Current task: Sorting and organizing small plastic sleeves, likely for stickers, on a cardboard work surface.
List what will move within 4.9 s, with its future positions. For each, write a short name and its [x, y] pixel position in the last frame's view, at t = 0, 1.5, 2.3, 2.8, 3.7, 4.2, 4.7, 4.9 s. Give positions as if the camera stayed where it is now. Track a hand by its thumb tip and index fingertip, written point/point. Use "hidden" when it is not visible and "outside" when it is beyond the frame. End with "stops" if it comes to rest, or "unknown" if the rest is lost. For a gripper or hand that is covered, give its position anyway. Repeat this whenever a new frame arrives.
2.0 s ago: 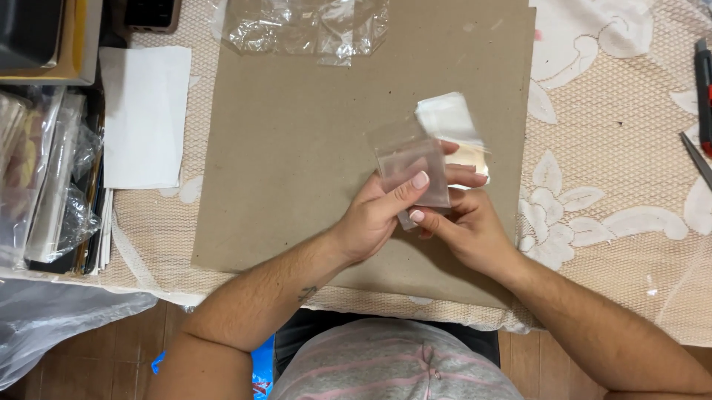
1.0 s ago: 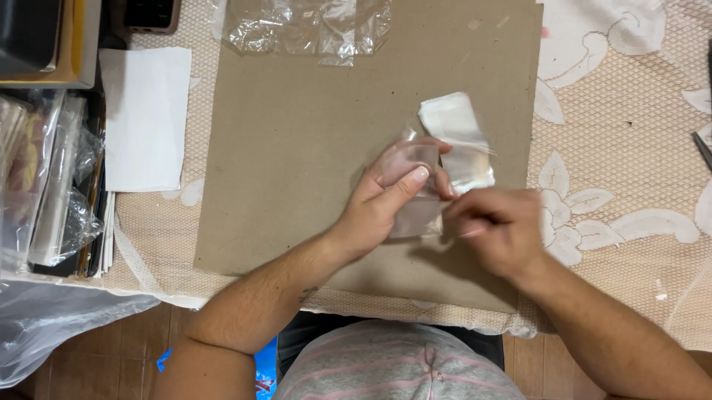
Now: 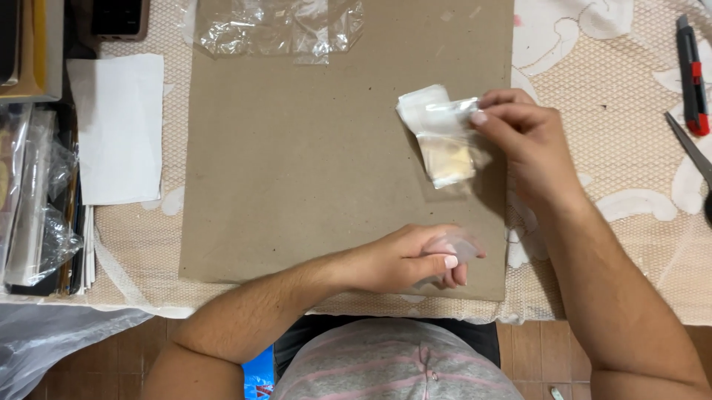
bunch of clear plastic sleeves: [449, 253] [393, 183] [379, 166] [384, 174] [383, 171] [385, 161] [376, 154] [379, 164]
left hand: [453, 261]/[481, 253] [395, 162]/[409, 147] [377, 146]/[395, 128] [386, 159]/[413, 127] [423, 180]/[424, 173] [410, 168]/[413, 173] [398, 154]/[410, 156] [412, 165]/[415, 161]
right hand: [475, 122]/[470, 123] [435, 141]/[434, 132] [480, 134]/[514, 79] [391, 224]/[402, 245] [438, 167]/[443, 152] [458, 105]/[458, 116] [463, 80]/[469, 87] [436, 146]/[435, 139]

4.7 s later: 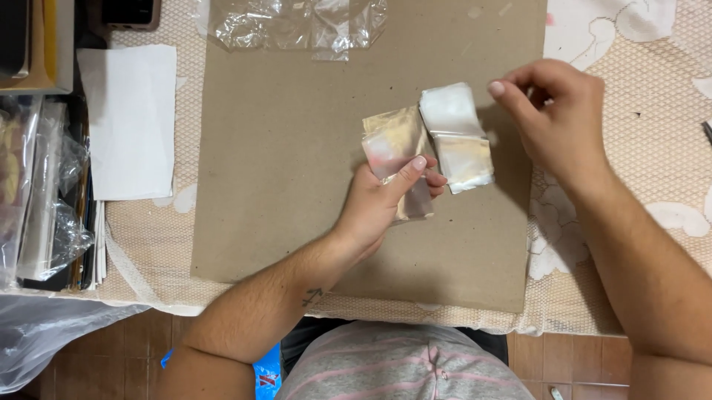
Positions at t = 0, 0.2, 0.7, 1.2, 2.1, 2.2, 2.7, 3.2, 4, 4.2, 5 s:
bunch of clear plastic sleeves: [398, 160] [401, 171] [405, 172] [408, 176] [392, 163] [396, 162] [405, 166] [406, 166] [387, 162] [391, 168] [399, 161]
left hand: [422, 161]/[433, 163] [437, 174]/[440, 169] [445, 185]/[434, 176] [447, 188]/[454, 167] [430, 172]/[429, 161] [439, 179]/[428, 159] [447, 198]/[433, 175] [449, 179]/[432, 151] [410, 155]/[412, 148] [408, 158]/[411, 144] [437, 176]/[431, 176]
right hand: [493, 84]/[499, 92] [463, 155]/[462, 147] [483, 117]/[481, 120] [479, 126]/[476, 128] [469, 134]/[474, 134] [442, 161]/[448, 152] [427, 181]/[432, 181] [440, 166]/[443, 170] [480, 112]/[482, 127] [480, 111]/[482, 124] [475, 129]/[475, 130]

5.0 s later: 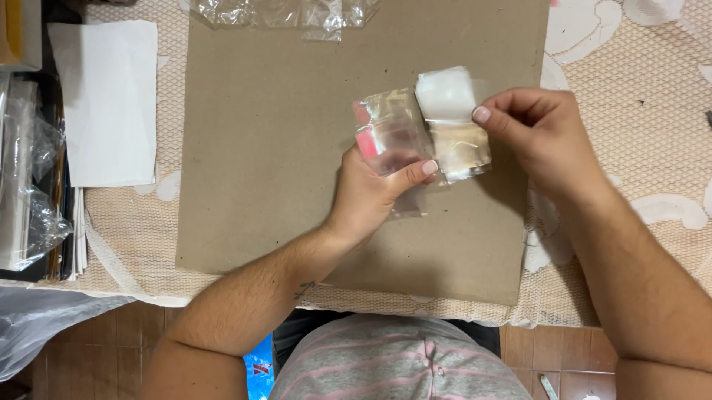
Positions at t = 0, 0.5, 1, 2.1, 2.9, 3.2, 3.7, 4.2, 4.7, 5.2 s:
bunch of clear plastic sleeves: [394, 149] [385, 157] [386, 153] [380, 131] [397, 136] [393, 126] [392, 118] [392, 124] [396, 126] [404, 132]
left hand: [433, 165]/[427, 166] [418, 149]/[406, 134] [416, 147]/[416, 137] [388, 131]/[383, 121] [424, 147]/[410, 136] [415, 143]/[408, 127] [402, 136]/[397, 130] [406, 139]/[401, 130] [415, 148]/[407, 135] [415, 147]/[413, 130]
right hand: [474, 116]/[474, 117] [471, 103]/[474, 103] [420, 180]/[426, 182] [482, 107]/[481, 119] [444, 139]/[445, 140] [457, 127]/[451, 125] [489, 106]/[488, 96] [470, 107]/[479, 85] [433, 162]/[447, 129] [449, 146]/[468, 93]

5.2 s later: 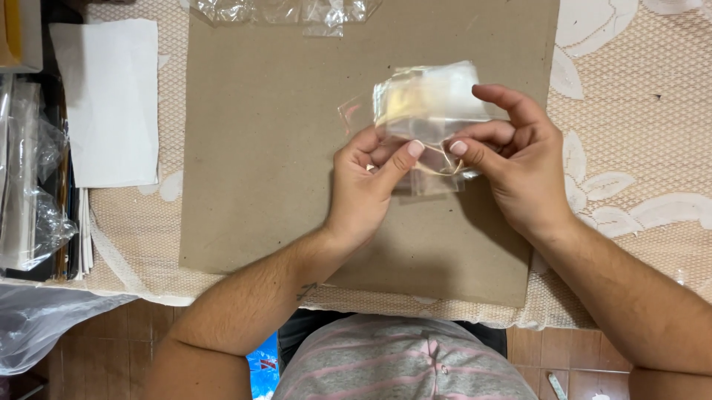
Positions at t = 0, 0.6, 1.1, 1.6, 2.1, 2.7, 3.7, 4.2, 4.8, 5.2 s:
bunch of clear plastic sleeves: [407, 131] [393, 117] [397, 121] [396, 129] [397, 134] [378, 116] [385, 126] [379, 115] [393, 127] [403, 136]
left hand: [418, 147]/[417, 129] [400, 132]/[397, 129] [407, 136]/[402, 135] [424, 154]/[413, 136] [413, 142]/[415, 131] [392, 124]/[390, 124] [415, 139]/[409, 137] [401, 130]/[391, 128] [413, 145]/[411, 139] [422, 155]/[424, 148]
right hand: [454, 146]/[474, 90] [484, 119]/[499, 98] [481, 107]/[493, 90] [436, 168]/[452, 138] [459, 142]/[472, 110] [473, 122]/[503, 73] [476, 125]/[491, 105] [473, 145]/[492, 107] [536, 116]/[537, 93] [515, 127]/[526, 89]

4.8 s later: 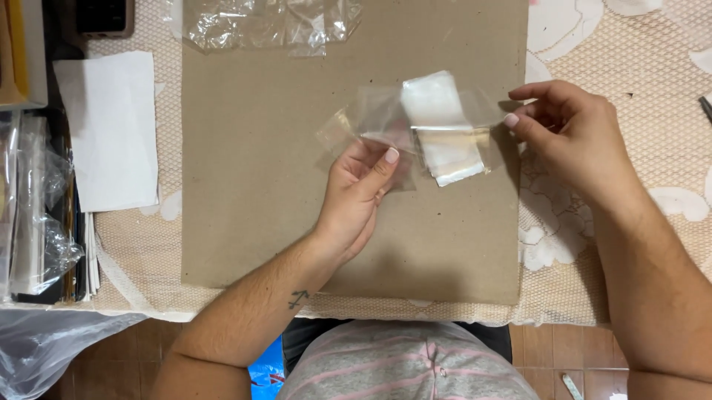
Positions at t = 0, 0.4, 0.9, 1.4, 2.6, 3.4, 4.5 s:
bunch of clear plastic sleeves: [374, 138] [384, 146] [385, 151] [407, 167] [385, 152] [364, 136] [369, 149]
left hand: [394, 154]/[393, 148] [403, 162]/[405, 156] [404, 168]/[399, 164] [417, 177]/[423, 169] [408, 158]/[402, 149] [385, 147]/[376, 142] [364, 137]/[369, 136]
right hand: [510, 120]/[509, 97] [490, 130]/[497, 94] [480, 141]/[505, 85] [447, 175]/[456, 157] [431, 147]/[435, 134] [456, 117]/[471, 92] [459, 114]/[466, 86]

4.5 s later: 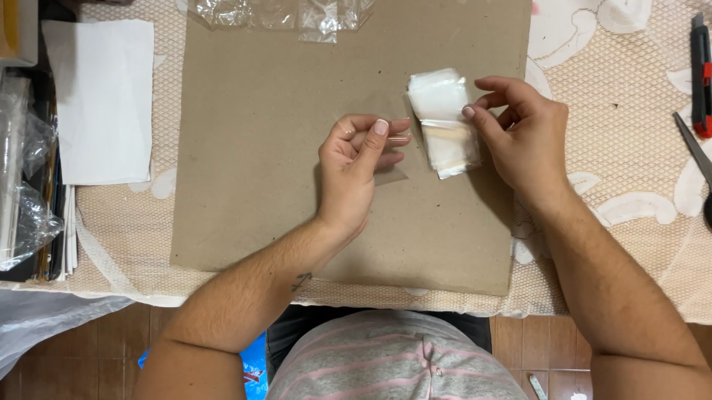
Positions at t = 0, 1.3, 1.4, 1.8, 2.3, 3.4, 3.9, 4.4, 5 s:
crinkled clear plastic bag: [280, 13] [280, 13] [280, 13] [280, 13] [280, 13] outside outside outside outside
single clear plastic sleeve: hidden hidden hidden hidden hidden hidden hidden outside [364, 171]
left hand: [381, 122]/[383, 123] [401, 134]/[401, 120] [394, 132]/[396, 114] [417, 82]/[416, 91] [420, 107]/[398, 103] outside [262, 23]/outside [229, 5]/outside [350, 159]/[343, 84]
right hand: [468, 109]/[477, 82] [482, 100]/[483, 94] [516, 90]/[518, 73] [487, 125]/[494, 95] [490, 119]/[511, 83] outside outside outside [379, 181]/[381, 132]

